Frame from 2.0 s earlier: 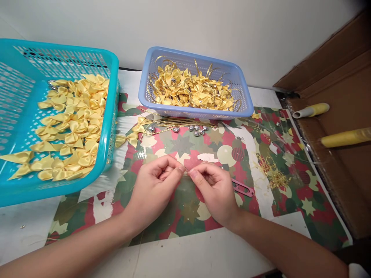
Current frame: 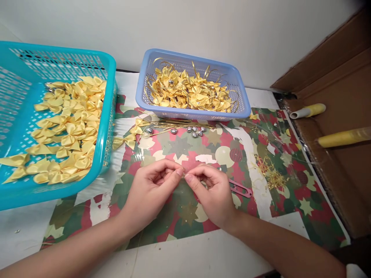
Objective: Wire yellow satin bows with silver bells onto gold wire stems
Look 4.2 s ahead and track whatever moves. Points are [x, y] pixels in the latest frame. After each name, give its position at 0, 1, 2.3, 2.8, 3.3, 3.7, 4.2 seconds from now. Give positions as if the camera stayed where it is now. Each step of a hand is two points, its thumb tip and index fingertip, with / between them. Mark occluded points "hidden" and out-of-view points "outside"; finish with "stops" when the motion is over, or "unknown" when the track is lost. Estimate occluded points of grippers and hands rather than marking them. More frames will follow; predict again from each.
left hand: [183, 169]/[183, 177] [182, 169]/[181, 180] [181, 170]/[180, 181] [183, 171]/[183, 180] [183, 172]/[183, 181] [183, 173]/[183, 181] [184, 174]/[184, 185]
right hand: [187, 176]/[186, 183] [187, 176]/[187, 184] [187, 177]/[189, 187] [187, 176]/[190, 187] [186, 177]/[190, 188] [187, 177]/[189, 187] [186, 177]/[186, 174]

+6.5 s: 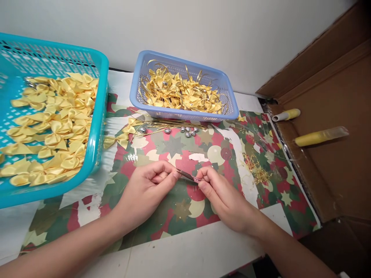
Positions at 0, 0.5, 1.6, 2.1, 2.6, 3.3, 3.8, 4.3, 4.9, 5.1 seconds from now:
pink thread snips: [191, 178] [224, 156] stops
right hand: [200, 179]/[198, 187] [224, 160]/[225, 159] [183, 166]/[184, 175] [181, 169]/[183, 176] [183, 170]/[184, 178] [184, 168]/[184, 177] [183, 168]/[184, 178] [183, 168]/[184, 177] [184, 167]/[185, 177] [186, 165]/[186, 175]

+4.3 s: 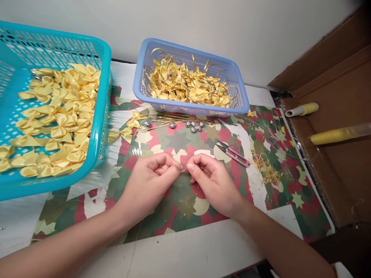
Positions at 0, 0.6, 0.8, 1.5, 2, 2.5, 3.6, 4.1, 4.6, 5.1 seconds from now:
right hand: [189, 164]/[189, 173] [190, 163]/[190, 173] [191, 161]/[191, 172] [188, 168]/[187, 177] [187, 171]/[188, 179] [188, 170]/[189, 180] [188, 169]/[190, 178] [186, 171]/[189, 181] stops

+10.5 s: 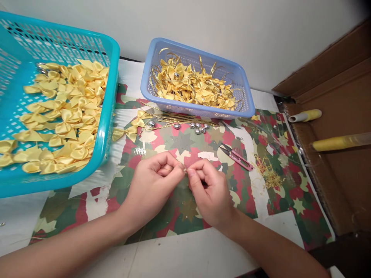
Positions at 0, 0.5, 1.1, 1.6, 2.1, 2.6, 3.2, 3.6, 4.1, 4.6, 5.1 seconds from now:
thin gold thread: [185, 171] [186, 171] [194, 174] [186, 172] [189, 170] [187, 170] [188, 171] [186, 174] stops
left hand: [182, 170]/[176, 178] [184, 169]/[181, 177] [195, 176]/[192, 179] [182, 162]/[177, 180] [187, 166]/[184, 185] [188, 166]/[186, 186] [184, 165]/[179, 181] [183, 167]/[177, 183] [183, 170]/[175, 185] stops
right hand: [190, 172]/[191, 181] [193, 169]/[193, 177] [200, 168]/[197, 170] [198, 168]/[196, 171] [194, 172]/[194, 173] [194, 171]/[195, 177] [200, 167]/[200, 173] [190, 174]/[193, 183] [188, 176]/[193, 183] stops

